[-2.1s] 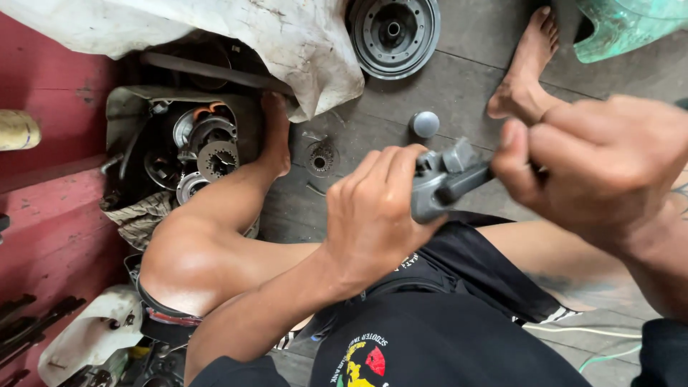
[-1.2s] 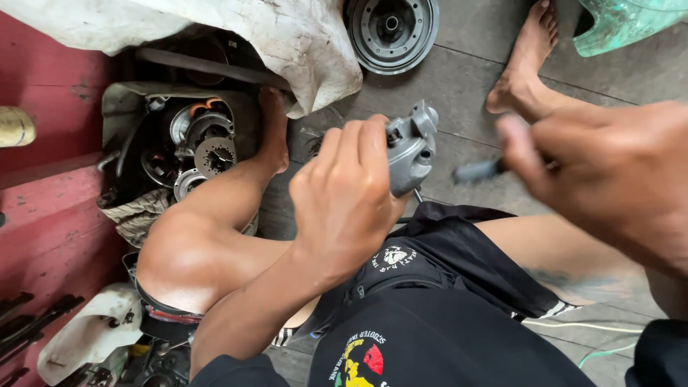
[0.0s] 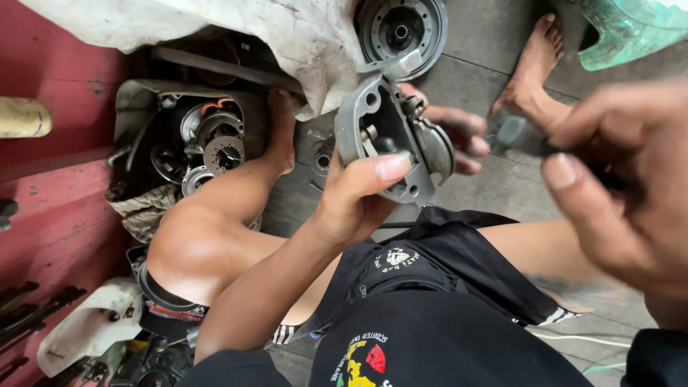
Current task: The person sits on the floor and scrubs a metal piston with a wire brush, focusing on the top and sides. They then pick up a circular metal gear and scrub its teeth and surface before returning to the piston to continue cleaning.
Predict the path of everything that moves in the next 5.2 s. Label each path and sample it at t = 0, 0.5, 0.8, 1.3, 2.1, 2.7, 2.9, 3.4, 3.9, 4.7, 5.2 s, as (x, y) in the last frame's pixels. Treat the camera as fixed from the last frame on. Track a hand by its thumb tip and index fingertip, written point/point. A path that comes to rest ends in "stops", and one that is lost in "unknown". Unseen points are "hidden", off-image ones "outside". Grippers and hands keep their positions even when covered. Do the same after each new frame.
black-handled wire brush: (554, 151) (432, 172) (425, 219) (485, 167) (517, 147) (535, 150) (539, 150) (561, 128) (540, 144) (451, 119) (440, 139)
grey metal housing with lever: (391, 135) (361, 128) (284, 109) (243, 119) (222, 123) (233, 127) (230, 137) stops
metal gear with round plate: (321, 158) (321, 158) (321, 158) (321, 158) (321, 158) (321, 158) (321, 158) (314, 147) (322, 155) (404, 138) (370, 136)
left hand: (406, 163)/(425, 102) (409, 150)/(392, 84) (323, 99)/(306, 51) unknown
right hand: (552, 163)/(561, 120) (466, 194)/(443, 173) (434, 225)/(426, 214) (472, 172)/(464, 156) (499, 143)/(499, 130) (511, 150)/(512, 134) (516, 153)/(516, 133) (543, 140)/(544, 112) (525, 147)/(526, 133) (454, 129)/(446, 109) (440, 155)/(427, 140)

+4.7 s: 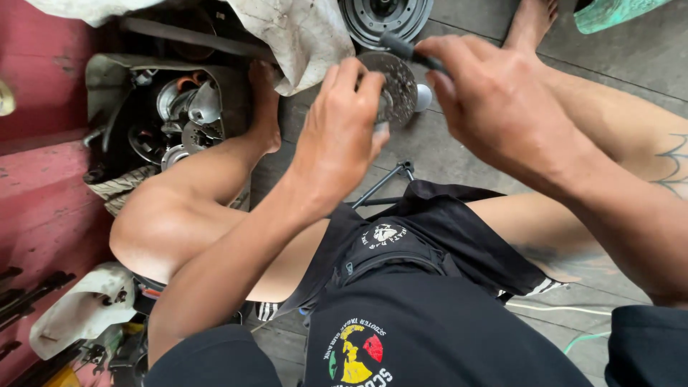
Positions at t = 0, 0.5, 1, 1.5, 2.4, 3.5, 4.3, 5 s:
black-handled wire brush: (432, 62) (423, 91) (436, 68) (474, 61) (445, 67) (478, 70) (487, 77) (496, 50)
metal gear with round plate: (384, 90) (350, 91) (357, 82) (401, 103) (388, 88) (351, 52) (382, 96) (413, 89)
left hand: (382, 129)/(375, 81) (359, 123)/(342, 96) (375, 96)/(339, 86) (428, 141)/(359, 27) (414, 113)/(396, 78) (357, 63)/(352, 49) (411, 118)/(395, 95) (425, 122)/(413, 82)
right hand: (436, 75)/(426, 52) (423, 108)/(409, 93) (420, 85)/(421, 57) (446, 79)/(453, 78) (453, 71)/(449, 63) (468, 84)/(485, 72) (472, 79)/(488, 76) (459, 71)/(475, 75)

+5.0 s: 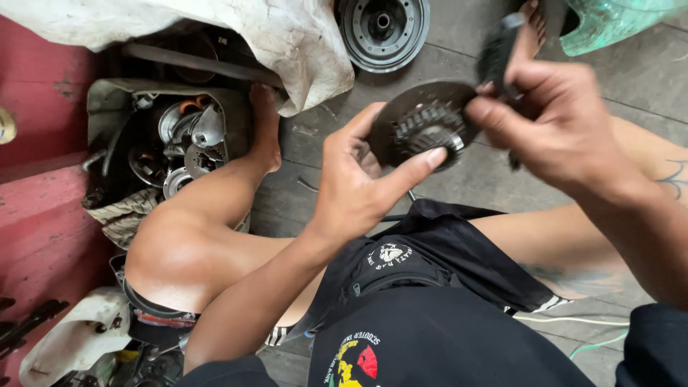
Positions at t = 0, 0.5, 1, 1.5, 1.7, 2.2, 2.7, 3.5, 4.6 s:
black-handled wire brush: (503, 90) (488, 102) (496, 106) (451, 129) (427, 159) (446, 169) (455, 169) (441, 118) (424, 99)
metal gear with round plate: (426, 127) (402, 129) (401, 136) (401, 157) (410, 166) (409, 168) (413, 173) (130, 143) hidden
left hand: (444, 162)/(429, 123) (428, 150)/(412, 115) (431, 160)/(414, 125) (418, 182)/(415, 149) (413, 185)/(416, 157) (408, 194)/(400, 166) (409, 193)/(403, 166) (133, 132)/(109, 122) (153, 105)/(152, 117)
right hand: (468, 109)/(483, 112) (474, 108)/(487, 97) (482, 100)/(500, 96) (441, 144)/(453, 142) (436, 151)/(439, 156) (423, 159)/(437, 163) (421, 160)/(436, 162) (434, 132)/(455, 116) (411, 122)/(427, 95)

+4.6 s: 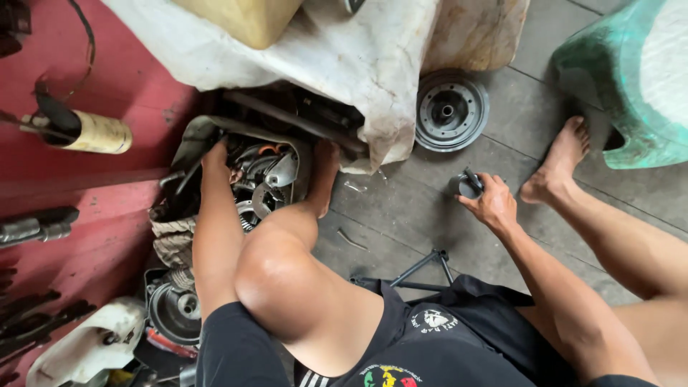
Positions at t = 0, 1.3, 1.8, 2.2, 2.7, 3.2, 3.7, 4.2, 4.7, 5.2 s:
black-handled wire brush: (473, 180) (664, 187) (589, 268) (585, 232) (577, 282) (579, 265) (578, 289) (561, 299) (554, 283) (543, 275)
grey metal piston: (467, 187) (609, 184) (507, 263) (495, 256) (496, 270) (497, 274) (499, 279) (499, 277) (503, 274) (496, 262)
left hand: (230, 139)/(225, 149) (598, 268)/(662, 156) (544, 297)/(542, 231) (524, 287)/(522, 228) (527, 291)/(520, 239) (529, 296)/(524, 247) (531, 307)/(528, 254) (522, 298)/(523, 244) (513, 252)/(515, 237) (499, 231)/(499, 227)
right hand: (459, 197)/(475, 177) (568, 212)/(628, 188) (576, 270)/(581, 237) (554, 256)/(577, 246) (551, 283)/(562, 266) (551, 301)/(580, 296) (562, 313)/(568, 293) (551, 298)/(588, 303) (542, 286)/(562, 273) (533, 276)/(572, 281)

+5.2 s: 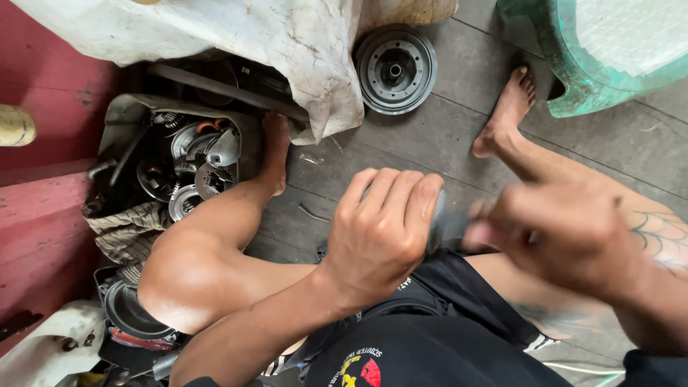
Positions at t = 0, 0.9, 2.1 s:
black-handled wire brush: (478, 226) (468, 250) (541, 261)
grey metal piston: (433, 218) (431, 219) (459, 311)
left hand: (431, 185)/(433, 182) (443, 233)/(440, 189) (501, 338)/(498, 269)
right hand: (468, 228)/(506, 228) (457, 251)/(480, 235) (538, 291)/(527, 256)

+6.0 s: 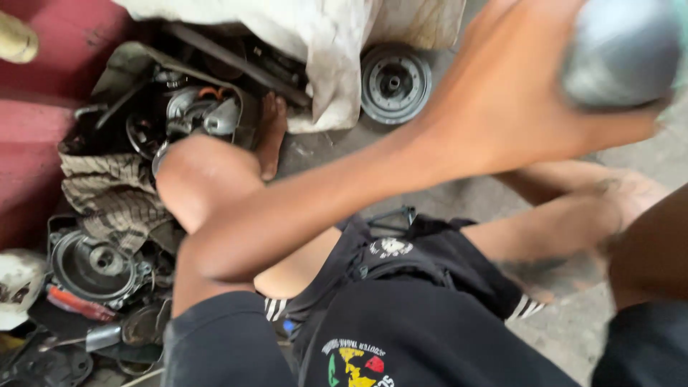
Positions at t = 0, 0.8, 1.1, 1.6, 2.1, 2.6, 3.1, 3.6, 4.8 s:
black-handled wire brush: hidden (542, 179) (548, 141) (545, 116) (551, 166) (512, 218) (527, 191) (598, 221) (573, 272)
grey metal piston: (621, 52) (462, 144) (461, 128) (465, 115) (477, 159) (475, 191) (474, 153) (502, 166) (479, 229)
left hand: (651, 113)/(630, 7) (495, 168)/(491, 101) (500, 145)/(487, 83) (489, 149)/(490, 69) (512, 179)/(505, 109) (504, 203)/(501, 153) (512, 176)/(503, 106) (531, 216)/(529, 122) (508, 274)/(516, 202)
right hand: (581, 74)/(558, 55) (527, 179)/(510, 161) (526, 169)/(513, 145) (513, 147)/(502, 128) (535, 190)/(518, 164) (517, 226)/(496, 200) (529, 202)/(504, 171) (562, 226)/(545, 221) (546, 274)/(539, 236)

